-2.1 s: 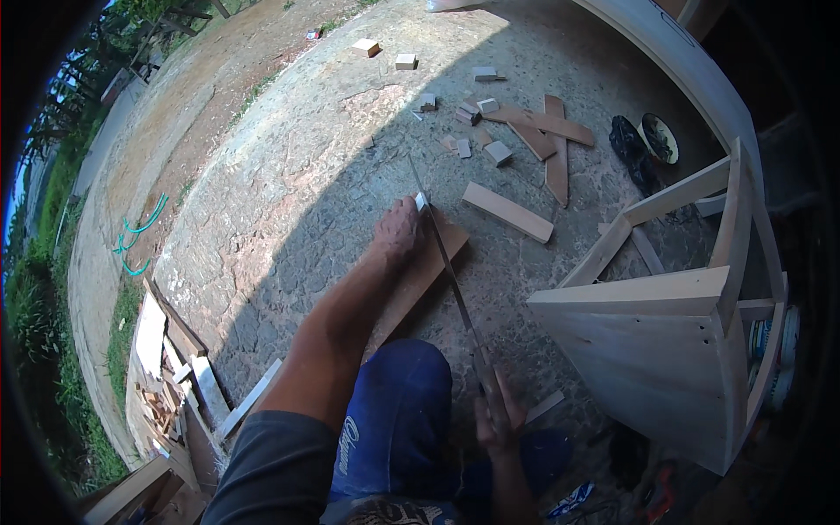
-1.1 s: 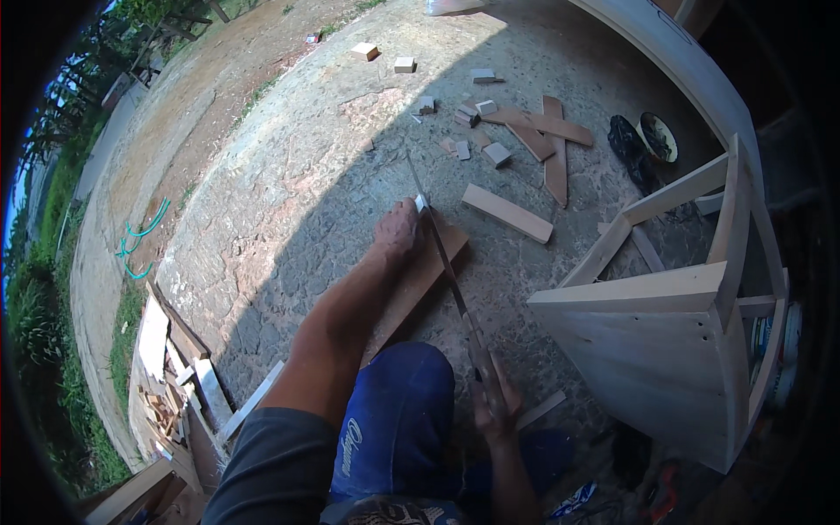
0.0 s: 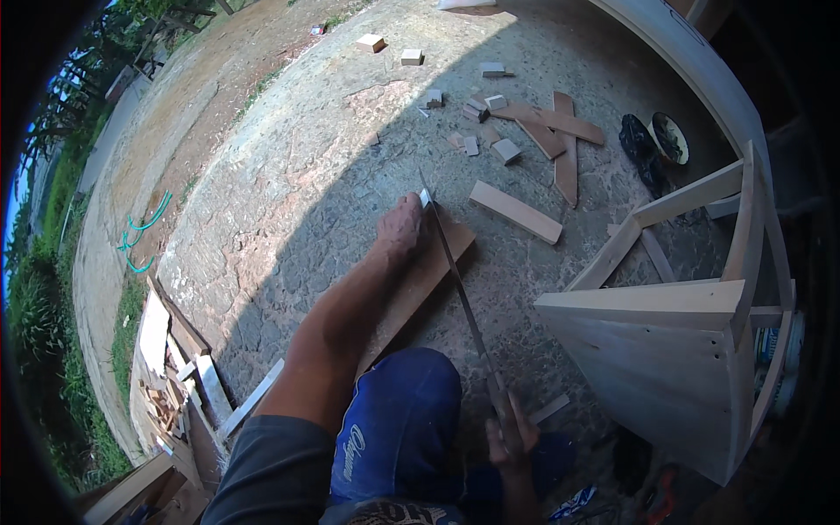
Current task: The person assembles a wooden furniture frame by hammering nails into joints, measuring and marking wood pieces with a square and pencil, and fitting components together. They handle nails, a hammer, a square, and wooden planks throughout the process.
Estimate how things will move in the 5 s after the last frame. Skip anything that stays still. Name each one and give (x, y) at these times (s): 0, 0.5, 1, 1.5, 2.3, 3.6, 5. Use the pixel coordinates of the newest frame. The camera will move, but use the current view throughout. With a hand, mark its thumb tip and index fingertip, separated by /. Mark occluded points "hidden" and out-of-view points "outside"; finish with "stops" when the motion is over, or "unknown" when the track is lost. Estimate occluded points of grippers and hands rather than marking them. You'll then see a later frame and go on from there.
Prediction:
hand saw: (470, 315) (468, 311) (469, 310) (469, 308) (467, 299) (455, 258) (444, 217)
right hand: (484, 402)/(497, 375) (486, 400)/(501, 371) (485, 399)/(498, 369) (489, 399)/(500, 368) (488, 380)/(500, 348) (476, 342)/(486, 310) (458, 296)/(471, 262)

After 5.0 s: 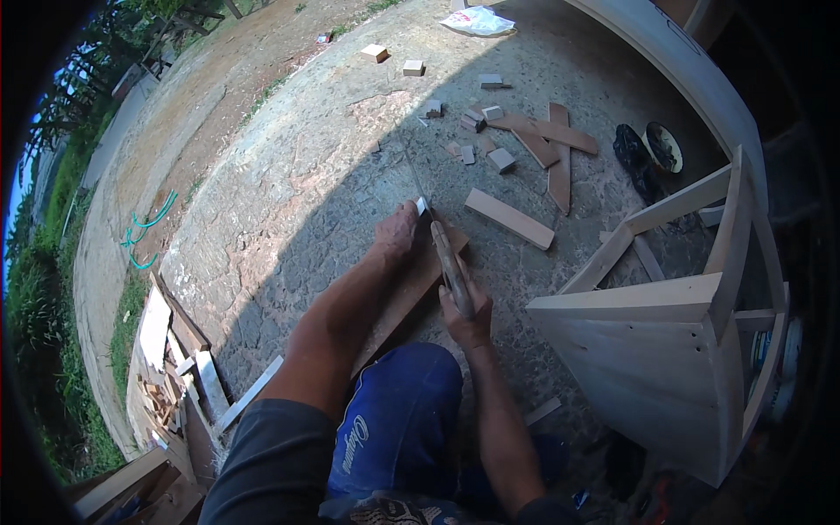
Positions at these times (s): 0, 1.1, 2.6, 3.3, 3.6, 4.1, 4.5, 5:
hand saw: (432, 223) (443, 281) (443, 270) (436, 268) (468, 273) (494, 284) (509, 286) (507, 286)
long pale wooden plank: (421, 206) (413, 209) (416, 208) (403, 209) (335, 311) (366, 229) hidden hidden
left hand: (412, 219)/(409, 211) (408, 221)/(404, 216) (409, 221)/(404, 216) (408, 226)/(395, 221) (390, 228)/(386, 226) (388, 211)/(397, 163) unknown
right hand: (447, 299)/(458, 265) (459, 354)/(469, 324) (456, 344)/(469, 313) (452, 341)/(465, 308) (481, 357)/(476, 342) (507, 385)/(520, 360) (504, 431)/(520, 410) unknown

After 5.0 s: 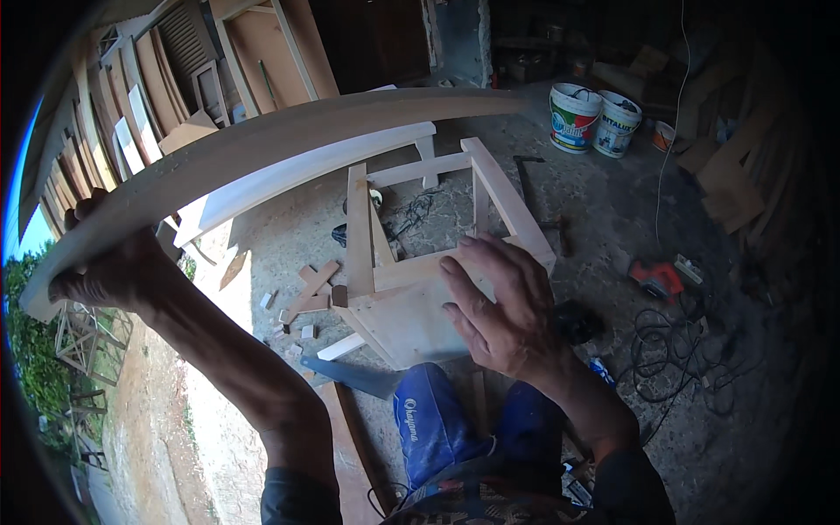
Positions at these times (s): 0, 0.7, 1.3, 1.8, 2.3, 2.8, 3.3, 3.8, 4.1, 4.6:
long pale wooden plank: (269, 135) (490, 250) (479, 257) (475, 260) (494, 260) (490, 256) (464, 263) (461, 263) (461, 266) (516, 254)
left hand: (54, 295)/(75, 217) (454, 270)/(428, 239) (437, 286)/(421, 257) (434, 289)/(421, 259) (428, 292)/(416, 260) (356, 305)/(329, 273) (369, 301)/(363, 274) (368, 302)/(361, 277) (367, 304)/(357, 275) (439, 247)/(413, 208)
right hand: (456, 309)/(439, 264) (535, 249)/(513, 222) (531, 258)/(509, 235) (526, 266)/(502, 240) (537, 266)/(511, 240) (541, 267)/(517, 239) (553, 262)/(526, 235) (556, 260)/(528, 234) (554, 260)/(526, 234) (547, 264)/(519, 236)

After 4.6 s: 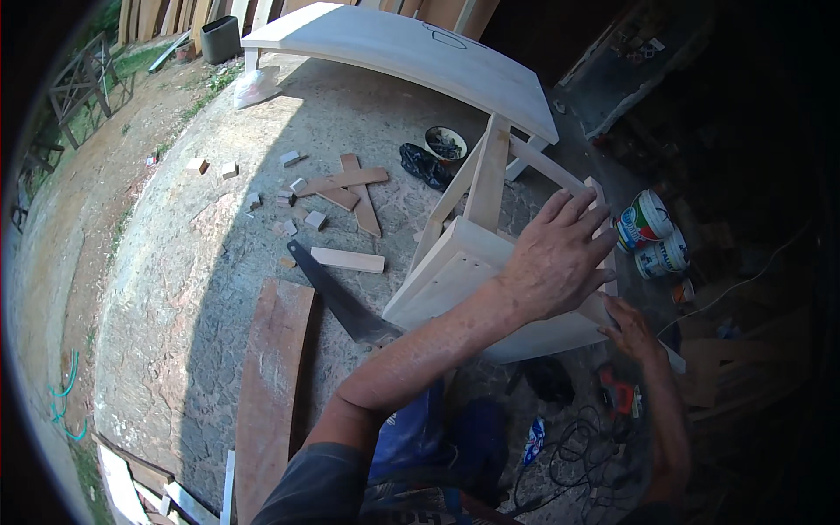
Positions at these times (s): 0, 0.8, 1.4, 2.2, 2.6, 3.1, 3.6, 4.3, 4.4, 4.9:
long pale wooden plank: (588, 304) (576, 292) (578, 296) (621, 317) stops
green pencil: hidden hidden hidden hidden hidden hidden (555, 429) (583, 330) (582, 324) (576, 318)
left hand: (602, 272)/(606, 224) (576, 273)/(577, 242) (575, 309)/(584, 270) (570, 302)/(593, 282) (573, 299)/(591, 276) (572, 300)/(595, 279) (562, 298)/(589, 275) stops
right hand: (603, 331)/(602, 294) (608, 333)/(609, 299) (602, 331)/(601, 300) (548, 418)/(554, 410) (481, 492)/(480, 491) outside (555, 428)/(555, 420) (582, 338)/(579, 325) (583, 334)/(577, 319) (576, 324)/(574, 311)

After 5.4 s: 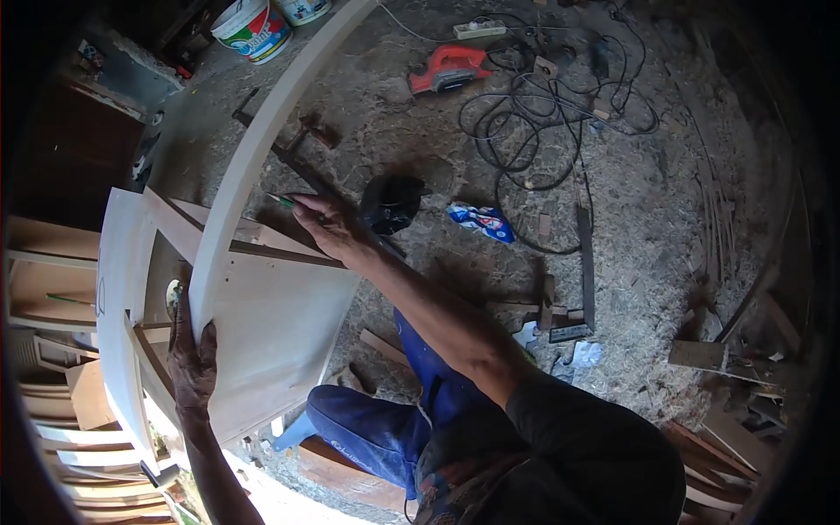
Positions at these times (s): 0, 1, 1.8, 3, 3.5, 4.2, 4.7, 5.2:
long pale wooden plank: (252, 151) (320, 215) (286, 200) (225, 273) (201, 290) (202, 306) (178, 379) outside
metal try square: (588, 282) (583, 254) (350, 190) (185, 485) outside outside (189, 503) hidden
green pencil: (283, 201) hidden (563, 250) (367, 344) (322, 326) (263, 372) (356, 261) hidden
left hand: (207, 324)/(182, 290) (310, 330)/(306, 303) (328, 330)/(309, 288) (290, 375)/(286, 347) (272, 384)/(267, 355) (265, 389)/(252, 358) (244, 432)/(234, 396) outside
right hand: (304, 217)/(300, 209) (580, 300)/(580, 308) (529, 259)/(518, 244) (330, 368)/(319, 358) (324, 344)/(293, 319) (320, 349)/(254, 367) (354, 301)/(336, 267) (519, 220)/(523, 217)

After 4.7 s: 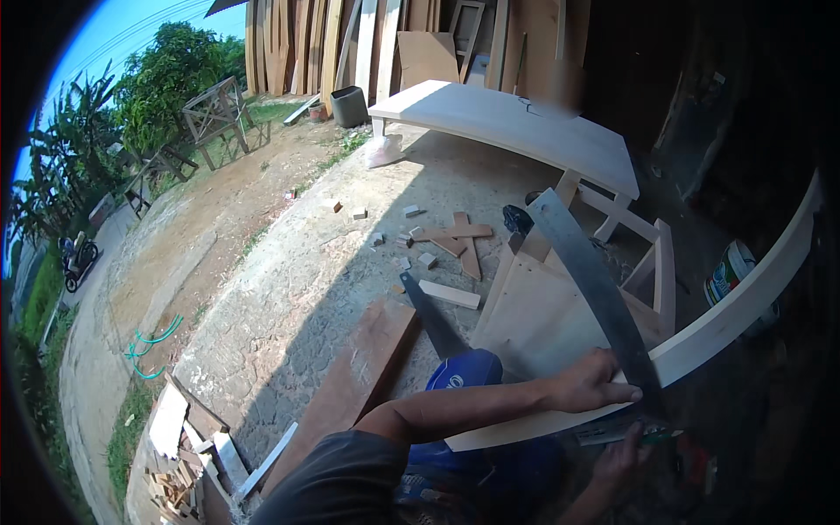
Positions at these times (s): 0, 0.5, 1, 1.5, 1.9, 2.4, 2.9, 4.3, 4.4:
hand saw: (437, 325) (437, 325) (437, 325) (437, 325) (440, 328) (430, 332) (407, 284) (401, 298) (402, 299)
long pale wooden plank: (682, 354) (366, 198) (378, 311) (388, 312) (390, 308) (390, 305) (399, 306) stops
left hand: (640, 386)/(636, 368) (363, 217)/(372, 223) (385, 330)/(369, 321) (388, 325)/(379, 307) (388, 326)/(379, 307) (389, 318)/(383, 302) (391, 304)/(387, 306) stops
right hand: (635, 436)/(646, 421) (588, 521)/(583, 523) (564, 507)/(565, 516) (523, 416)/(528, 401) (466, 394)/(463, 375) (488, 435)/(493, 416) (458, 384)/(472, 363) (447, 386)/(455, 365) (447, 386)/(454, 365)

